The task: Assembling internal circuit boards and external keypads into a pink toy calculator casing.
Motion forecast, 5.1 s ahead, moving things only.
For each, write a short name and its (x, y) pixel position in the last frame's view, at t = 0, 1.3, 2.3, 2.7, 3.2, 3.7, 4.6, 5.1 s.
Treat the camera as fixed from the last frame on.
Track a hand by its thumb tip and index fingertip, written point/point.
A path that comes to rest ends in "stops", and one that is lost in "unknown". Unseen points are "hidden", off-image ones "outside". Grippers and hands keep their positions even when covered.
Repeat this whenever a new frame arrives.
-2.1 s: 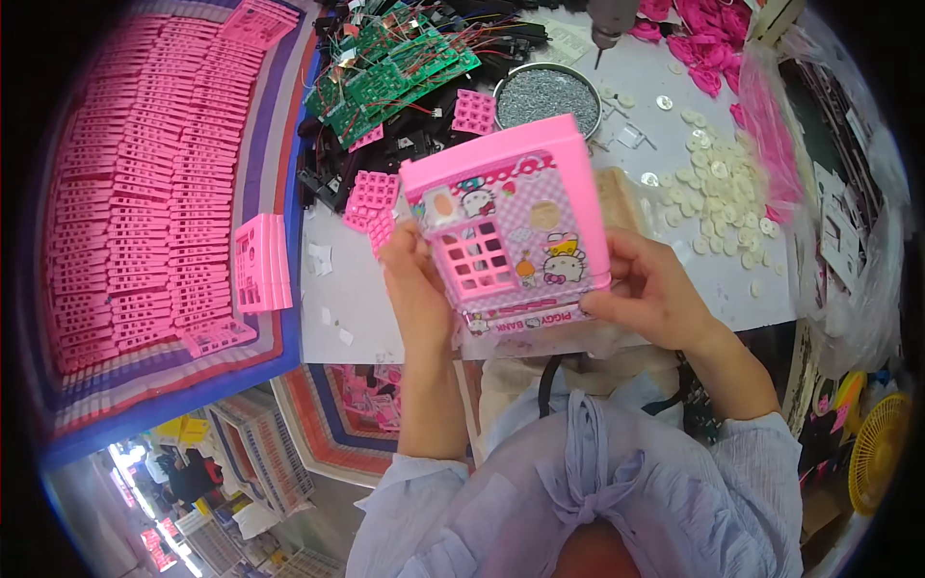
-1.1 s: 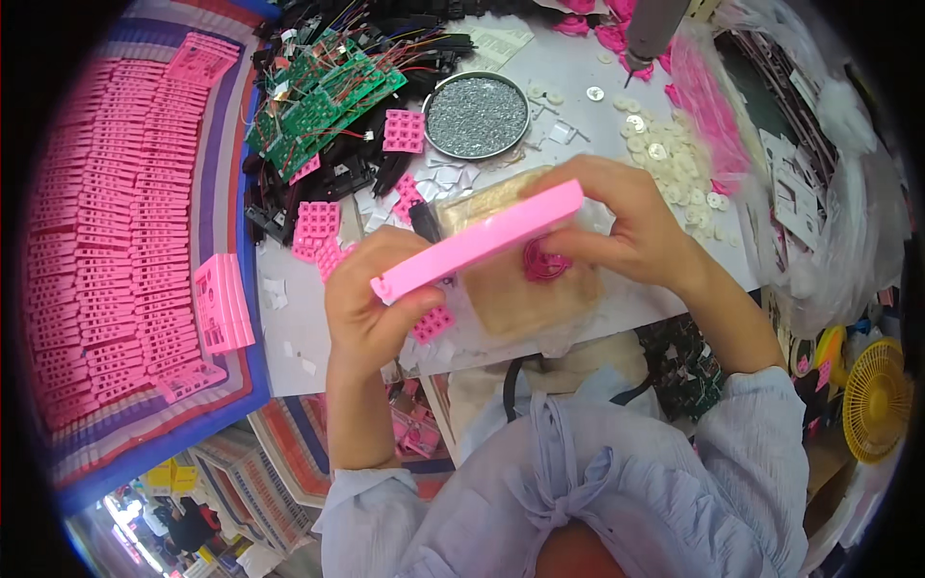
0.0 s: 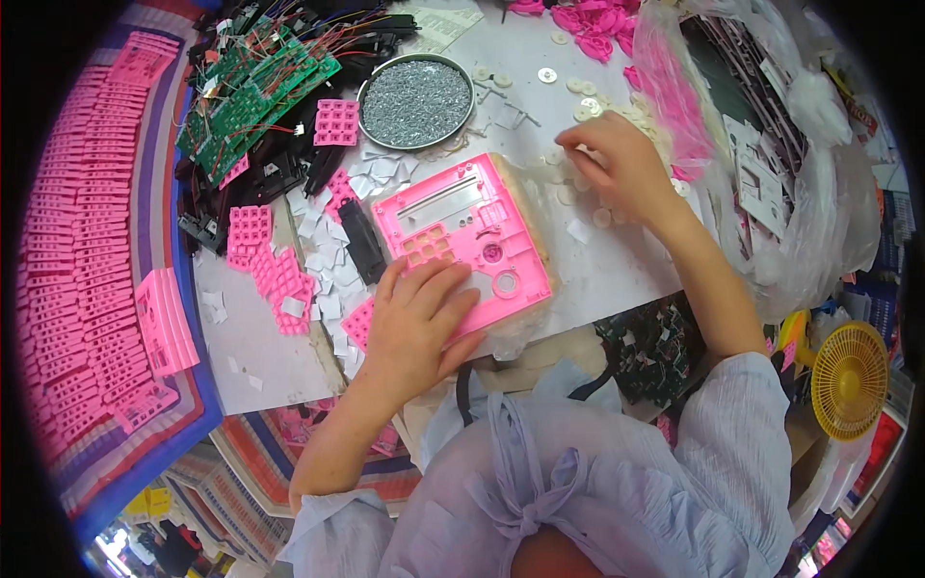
gray electric screwdriver: (494, 24) (494, 24) outside (704, 152) (684, 213) (619, 229) (616, 2) (616, 2)
pink keypad: hidden hidden hidden hidden hidden hidden (255, 266) (317, 234)
left hand: (475, 337)/(474, 296) (420, 227)/(420, 222) (421, 110)/(408, 115) (496, 263)/(500, 252) (499, 273)/(487, 257) (497, 286)/(489, 272) (254, 270)/(241, 258) (319, 244)/(302, 226)
right hand: (570, 162)/(566, 151) (503, 241)/(502, 228) outside (588, 199)/(541, 117) (559, 256)/(548, 196) (480, 259)/(495, 240) (599, 65)/outside (321, 237)/(276, 212)

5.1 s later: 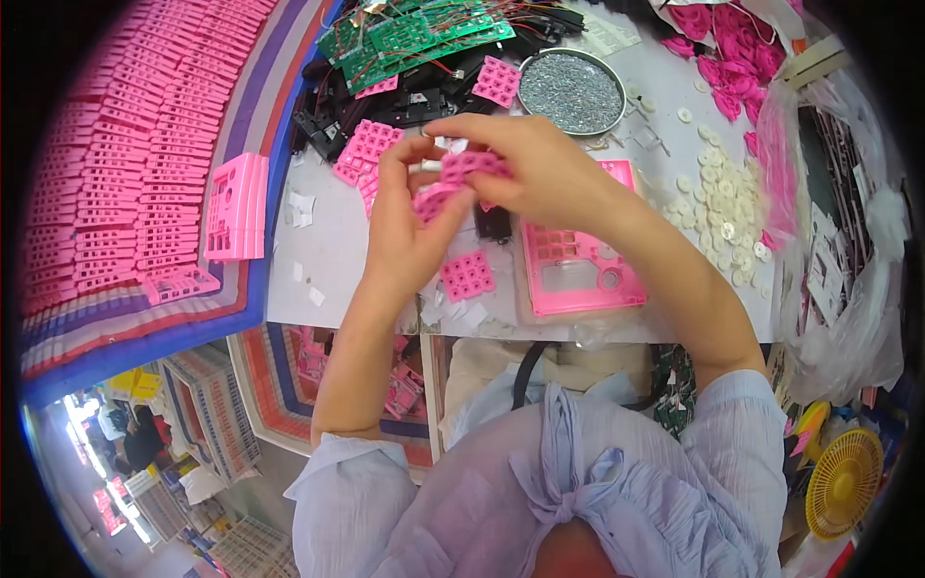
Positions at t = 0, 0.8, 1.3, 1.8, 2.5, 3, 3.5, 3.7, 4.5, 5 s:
pink keypad: (471, 168) (556, 252) (553, 233) hidden hidden (552, 232) stops
brown-backed circuit board with wires: hidden hidden hidden hidden hidden (503, 140) (472, 231) (502, 230) (495, 235) (495, 239)
left hand: (458, 180)/(447, 157) (386, 247)/(395, 192) (401, 181)/(406, 153) (413, 35)/(374, 43) (418, 15)/(380, 17) (488, 129)/(485, 118) (488, 264)/(508, 237) (465, 269)/(439, 231) (458, 250)/(472, 215) (461, 258)/(468, 209)
right hand: (469, 173)/(433, 133) (570, 241)/(565, 224) (566, 253)/(559, 194) (548, 326)/(544, 233) (547, 326)/(539, 232) (537, 188)/(523, 157) (531, 222)/(527, 194) (553, 225)/(555, 187) (609, 259)/(624, 242) (615, 201)/(619, 225)

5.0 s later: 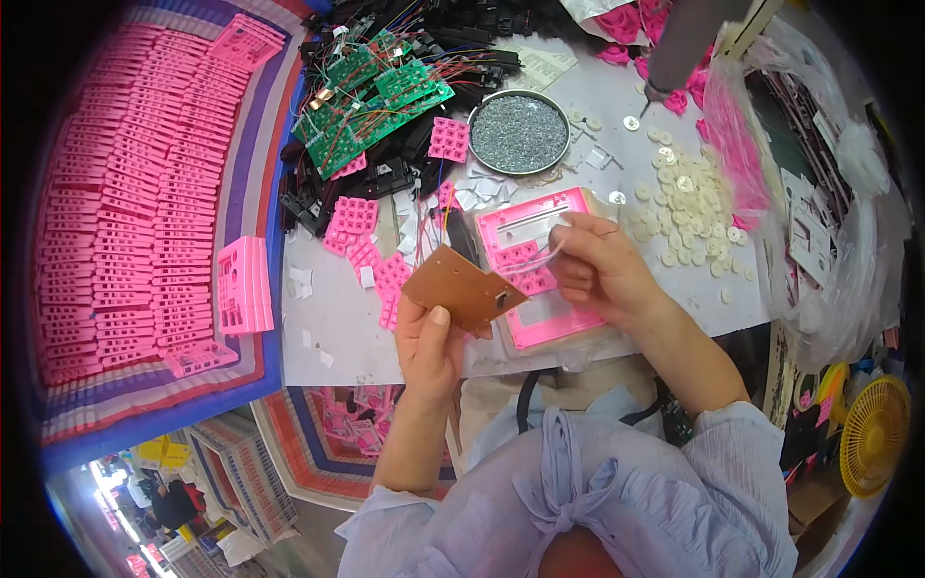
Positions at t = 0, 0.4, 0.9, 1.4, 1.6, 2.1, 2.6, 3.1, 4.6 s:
brown-backed circuit board with wires: (461, 289) (451, 280) (435, 288) (547, 321) (680, 368) (690, 419) (649, 499) hidden hidden
left hand: (436, 310)/(438, 265) (429, 300)/(429, 258) (408, 293)/(426, 258) (513, 320)/(536, 316) (573, 361)/(590, 322) (277, 161)/(270, 149) (272, 124)/(272, 126) (262, 151)/(265, 153) (287, 107)/(280, 122)
right hand: (561, 233)/(570, 253) (561, 269)/(562, 265) (538, 272)/(561, 292) (598, 350)/(603, 329) (683, 375)/(685, 349) (693, 418)/(695, 411) (648, 498)/(645, 497) (630, 451)/(623, 450) (656, 397)/(656, 389)

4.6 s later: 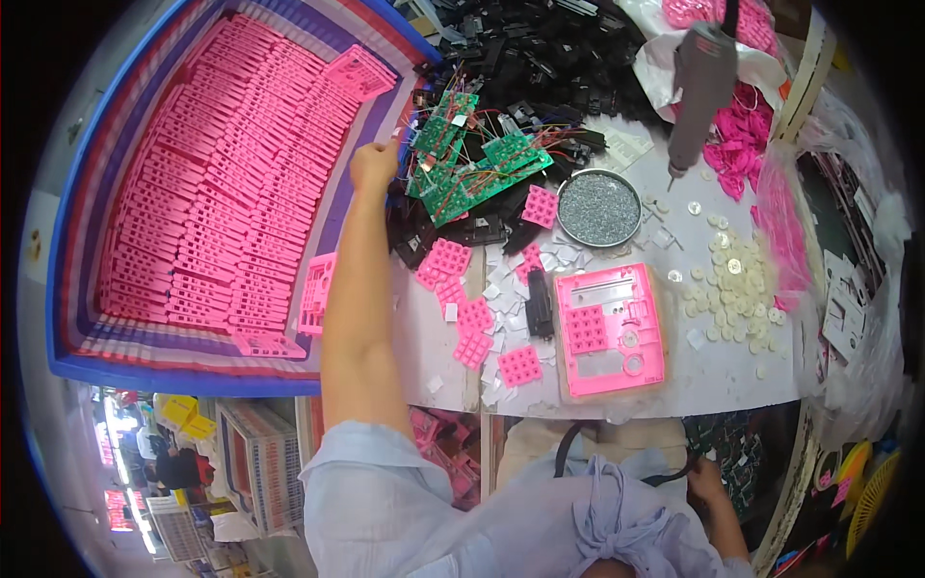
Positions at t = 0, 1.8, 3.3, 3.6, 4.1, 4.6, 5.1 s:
brown-backed circuit board with wires: hidden hidden (589, 255) (622, 334) (550, 313) (562, 315) (540, 313)
left hand: (398, 145)/(389, 158) (377, 174)/(370, 169) (444, 344)/(434, 318) (563, 340)/(569, 294) (520, 306)/(516, 295) (527, 287)/(542, 293) (538, 332)/(546, 311)
right hand: (687, 471)/(689, 465) (604, 410)/(595, 393) (611, 251)/(572, 254) (605, 289)/(571, 331) (636, 277)/(614, 288) (612, 315)/(594, 302) (632, 289)/(606, 294)

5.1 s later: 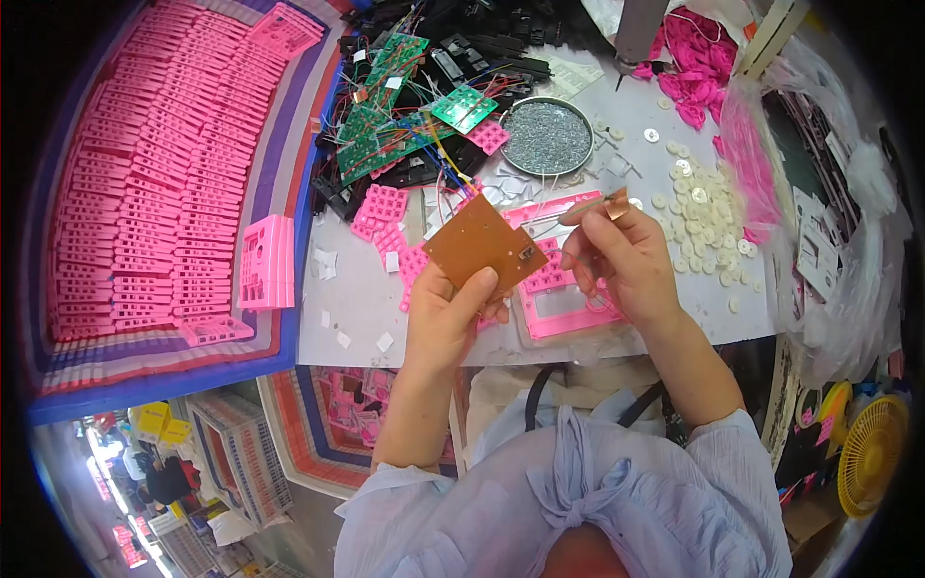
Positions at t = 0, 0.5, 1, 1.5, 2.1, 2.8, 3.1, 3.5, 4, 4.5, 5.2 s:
brown-backed circuit board with wires: (484, 250) (506, 273) (521, 242) (520, 248) (446, 274) (545, 306) (546, 326) (590, 359) (576, 360) (563, 314) (540, 262)
left hand: (484, 272)/(491, 248) (499, 292)/(523, 254) (496, 261)/(533, 245) (512, 271)/(535, 245) (408, 288)/(434, 257) (502, 309)/(540, 297) (507, 324)/(553, 325) (564, 371)/(589, 362) (554, 370)/(576, 377) (548, 349)/(568, 338) (525, 392)/(527, 343)
right hand: (588, 216)/(559, 223) (528, 275)/(517, 299) (537, 324)/(529, 301) (542, 309)/(547, 299) (792, 365)/(794, 365) (726, 358)/(737, 349) (610, 399)/(594, 368) (650, 399)/(591, 340) (603, 367)/(573, 343) (577, 305)/(550, 291) (550, 250)/(538, 228)

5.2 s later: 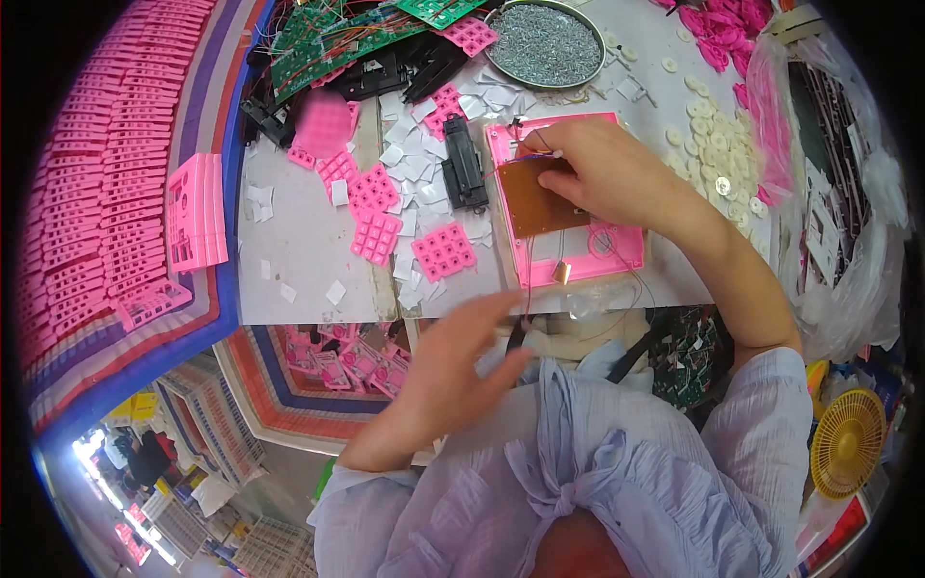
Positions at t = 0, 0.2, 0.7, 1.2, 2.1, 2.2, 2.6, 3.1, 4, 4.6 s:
gray electric screwdriver: (679, 6) (679, 6) (679, 6) (679, 6) (844, 215) (844, 235) (832, 229) (824, 177) (707, 117) (785, 192)
left hand: (514, 355)/(515, 293) (515, 276)/(513, 227) (531, 270)/(538, 231) (540, 48)/(531, 42) (587, 211)/(595, 199) (584, 222)/(593, 210) (596, 223)/(598, 207) (530, 18)/(527, 9) (550, 240)/(538, 237) (553, 231)/(554, 221)
right hand: (547, 178)/(531, 150) (550, 169)/(534, 126) (560, 263)/(554, 202) (570, 262)/(552, 207) (811, 235)/(791, 133) (812, 255)/(792, 154) (759, 234)/(748, 150) (750, 175)/(733, 109) (562, 143)/(584, 125) (672, 222)/(647, 148)

